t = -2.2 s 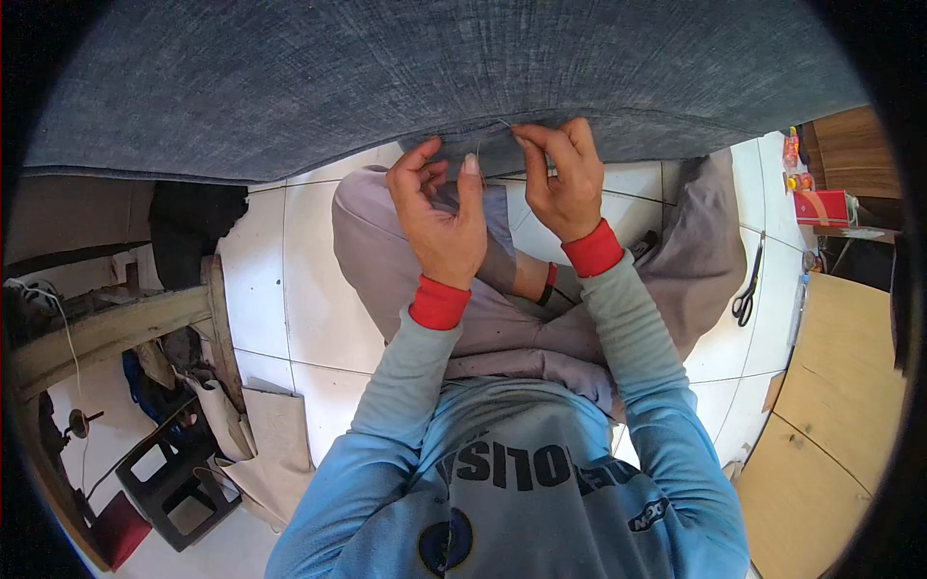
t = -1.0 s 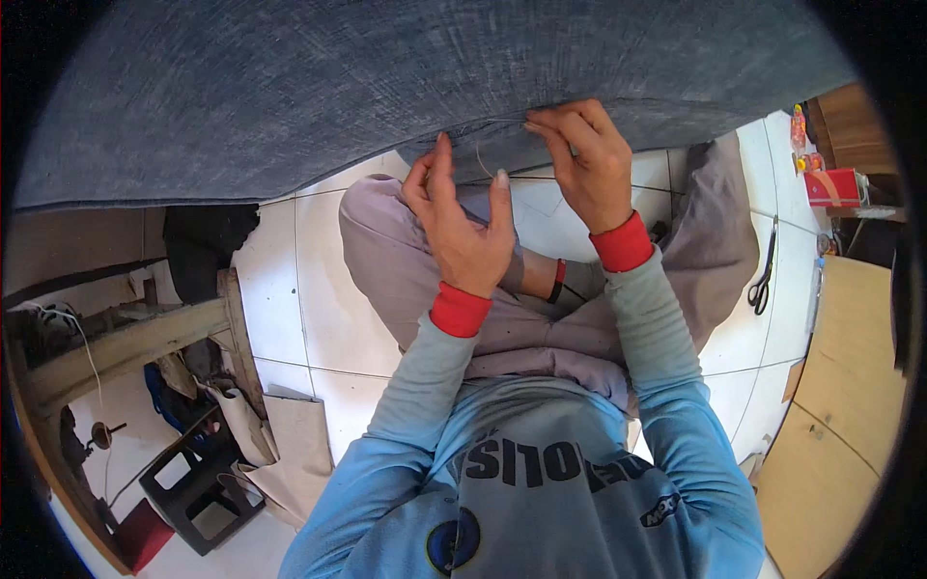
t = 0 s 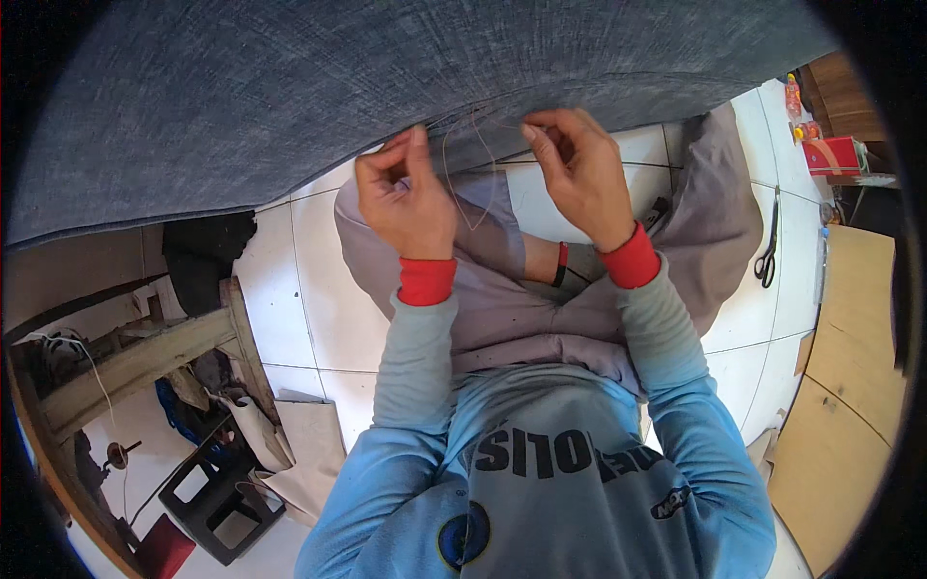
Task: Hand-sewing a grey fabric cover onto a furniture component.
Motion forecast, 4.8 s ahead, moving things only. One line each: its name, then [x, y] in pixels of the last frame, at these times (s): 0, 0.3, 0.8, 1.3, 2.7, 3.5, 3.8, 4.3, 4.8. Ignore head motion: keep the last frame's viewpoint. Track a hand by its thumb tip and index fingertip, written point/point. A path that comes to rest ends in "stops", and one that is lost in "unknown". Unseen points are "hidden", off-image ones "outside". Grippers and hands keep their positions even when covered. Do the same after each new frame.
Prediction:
curved sewing needle with thread: [424, 126] [420, 223] hidden hidden [495, 124] [498, 122] [502, 119] [498, 121] [492, 131]
left hand: [417, 133]/[405, 148] [380, 226]/[363, 239] [409, 135]/[478, 130] [419, 166]/[448, 158] [458, 159]/[445, 158] [450, 157]/[443, 155] stops
right hand: [532, 135]/[535, 123] [442, 195]/[413, 176] [648, 327]/[629, 309] [576, 309]/[552, 288] [541, 137]/[516, 120] [543, 135]/[521, 119] [547, 132]/[524, 119] [544, 132]/[520, 118] [525, 142]/[510, 133]

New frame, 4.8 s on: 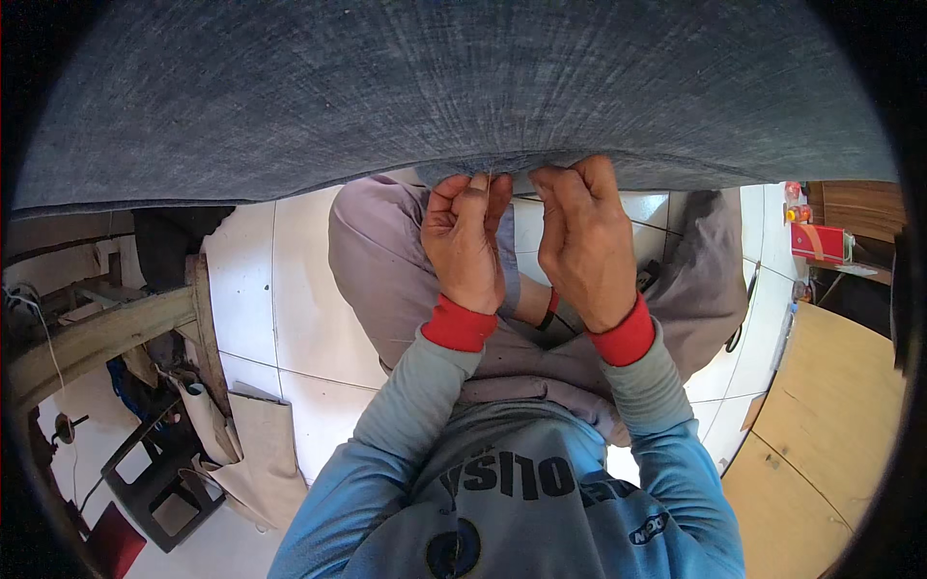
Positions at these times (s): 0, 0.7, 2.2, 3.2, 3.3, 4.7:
curved sewing needle with thread: [527, 172] [520, 171] [450, 164] hidden hidden [736, 269]
left hand: [472, 181]/[465, 175] [473, 180]/[466, 174] [438, 173]/[423, 174] [343, 132]/[455, 164] [340, 134]/[453, 165] [476, 165]/[459, 161]
right hand: [557, 193]/[546, 180] [554, 187]/[544, 176] [532, 185]/[542, 171] [572, 408]/[547, 404] [569, 406]/[542, 401] [737, 335]/[741, 284]

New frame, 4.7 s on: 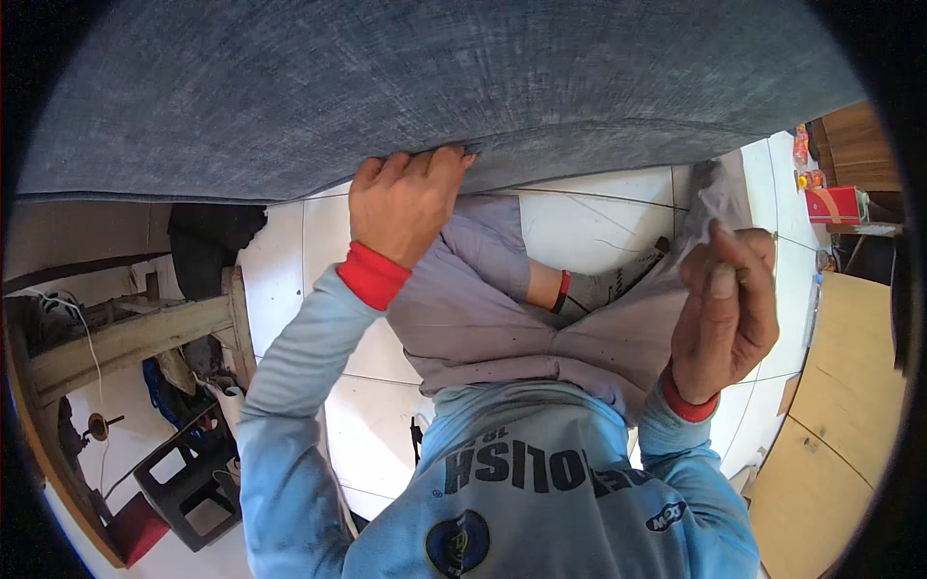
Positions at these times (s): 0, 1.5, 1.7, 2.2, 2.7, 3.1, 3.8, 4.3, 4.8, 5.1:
curved sewing needle with thread: [708, 207] hidden [503, 150] [545, 156] [543, 223] [497, 153] [492, 146] [492, 144] [492, 138] [481, 138]
left hand: [465, 159]/[449, 157] [465, 181]/[464, 183] [461, 169]/[465, 172] [491, 153]/[493, 154] [477, 157]/[491, 151] [468, 160]/[473, 157] [472, 162]/[477, 150] unknown
right hand: [724, 276]/[717, 222] [603, 301]/[641, 256] [523, 189]/[524, 173] [543, 195]/[549, 182] [555, 249]/[561, 230] [506, 182]/[506, 164] [504, 176]/[503, 158] [503, 174]/[502, 157] [516, 162]/[509, 147] [509, 156]/[499, 142]

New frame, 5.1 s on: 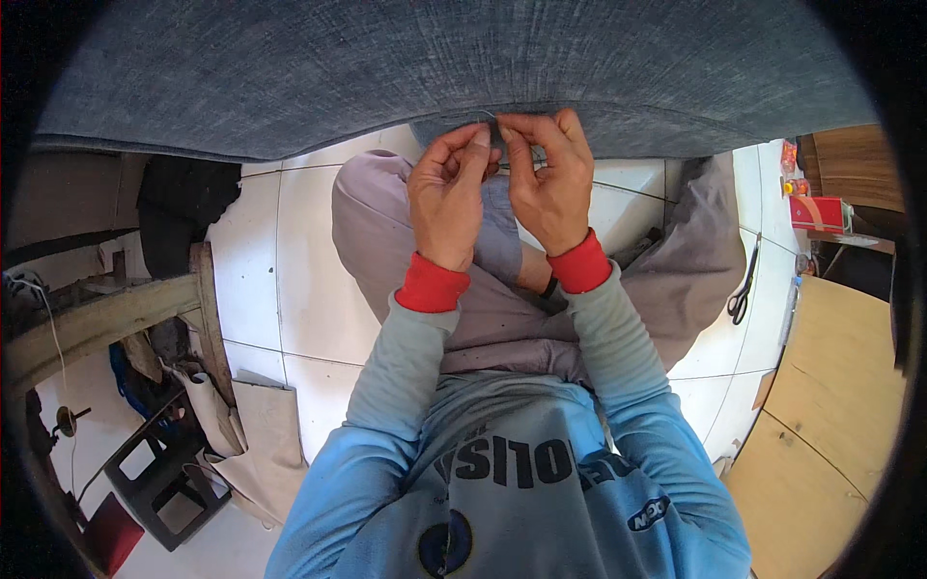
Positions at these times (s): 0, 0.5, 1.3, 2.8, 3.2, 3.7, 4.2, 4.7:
curved sewing needle with thread: [491, 114] [484, 113] [501, 116] [446, 116] [315, 164] hidden hidden hidden
left hand: [480, 137]/[484, 129] [480, 141]/[485, 137] [435, 119]/[433, 130] [437, 122]/[420, 128] [325, 173]/[305, 181] [420, 123]/[493, 134] [391, 137]/[444, 158] [410, 135]/[440, 130]
right hand: [518, 136]/[510, 121] [518, 126]/[505, 112] [529, 140]/[522, 129] [506, 142]/[505, 135] [504, 168]/[507, 139] [565, 342]/[540, 335] [555, 307]/[537, 286] [647, 325]/[637, 311]

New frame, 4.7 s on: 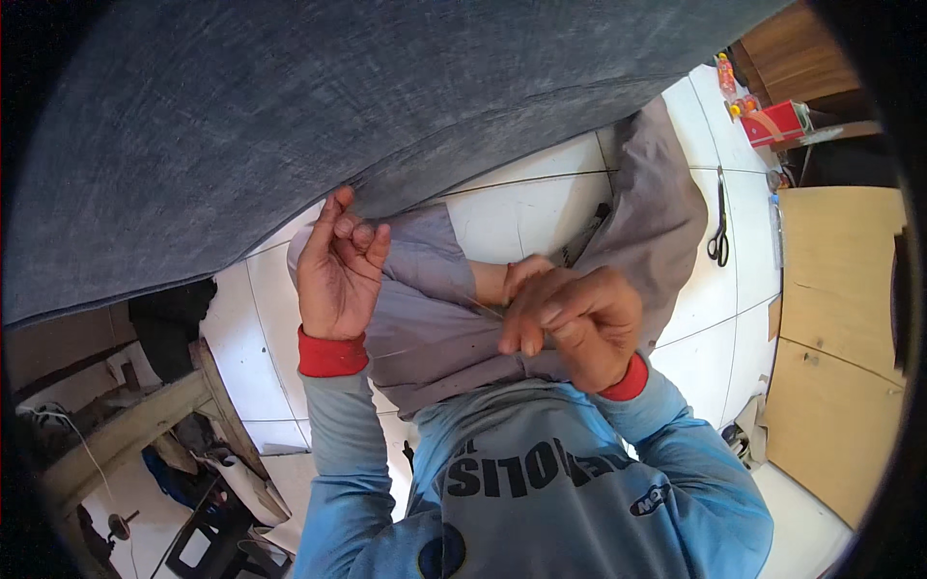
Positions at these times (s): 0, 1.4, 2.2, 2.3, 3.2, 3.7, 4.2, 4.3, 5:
curved sewing needle with thread: hidden hidden hidden [423, 177] [404, 169] [406, 172] stops
left hand: [330, 208]/[355, 193] [383, 202]/[373, 199] [377, 197]/[369, 198] [377, 197]/[369, 198] [379, 195]/[371, 196] [377, 196]/[371, 197] [375, 198]/[370, 195] [378, 196]/[371, 195] [384, 193]/[375, 191]
right hand: [576, 331]/[562, 319] [489, 460]/[498, 463] [492, 230]/[476, 220] [467, 188]/[438, 171] [450, 172]/[420, 164] [446, 178]/[423, 169] [431, 192]/[419, 179] [433, 193]/[419, 179] [438, 188]/[419, 178]

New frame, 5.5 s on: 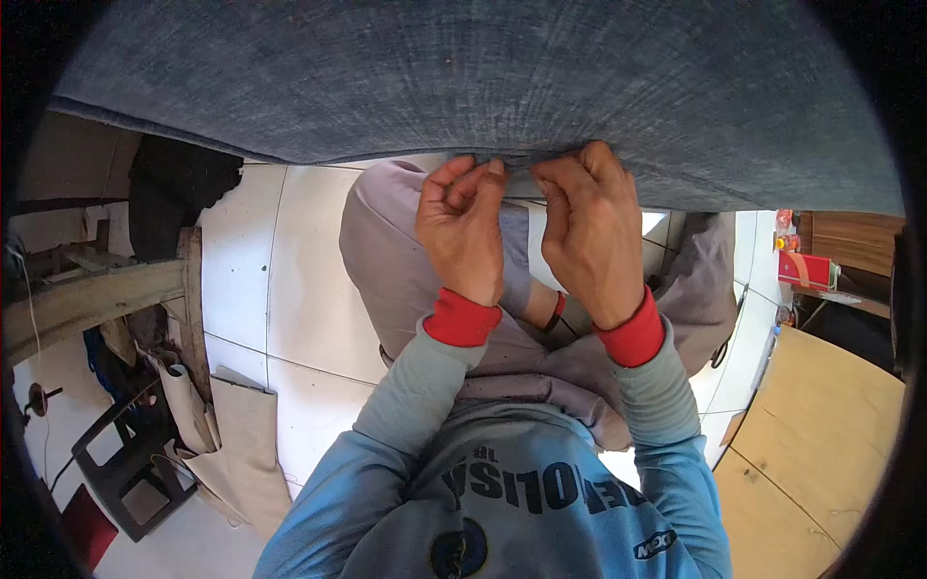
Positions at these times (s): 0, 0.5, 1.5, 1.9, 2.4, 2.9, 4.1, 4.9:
left hand: [494, 170]/[472, 162] [490, 171]/[448, 166] [494, 169]/[450, 163] [489, 168]/[446, 169] [491, 171]/[450, 175] [499, 172]/[457, 176] [502, 173]/[458, 173] [494, 168]/[454, 166]
right hand: [564, 182]/[551, 170] [558, 194]/[546, 179] [561, 194]/[552, 180] [561, 194]/[551, 179] [567, 185]/[555, 175] [576, 184]/[561, 172] [574, 182]/[556, 174] [557, 209]/[559, 200]

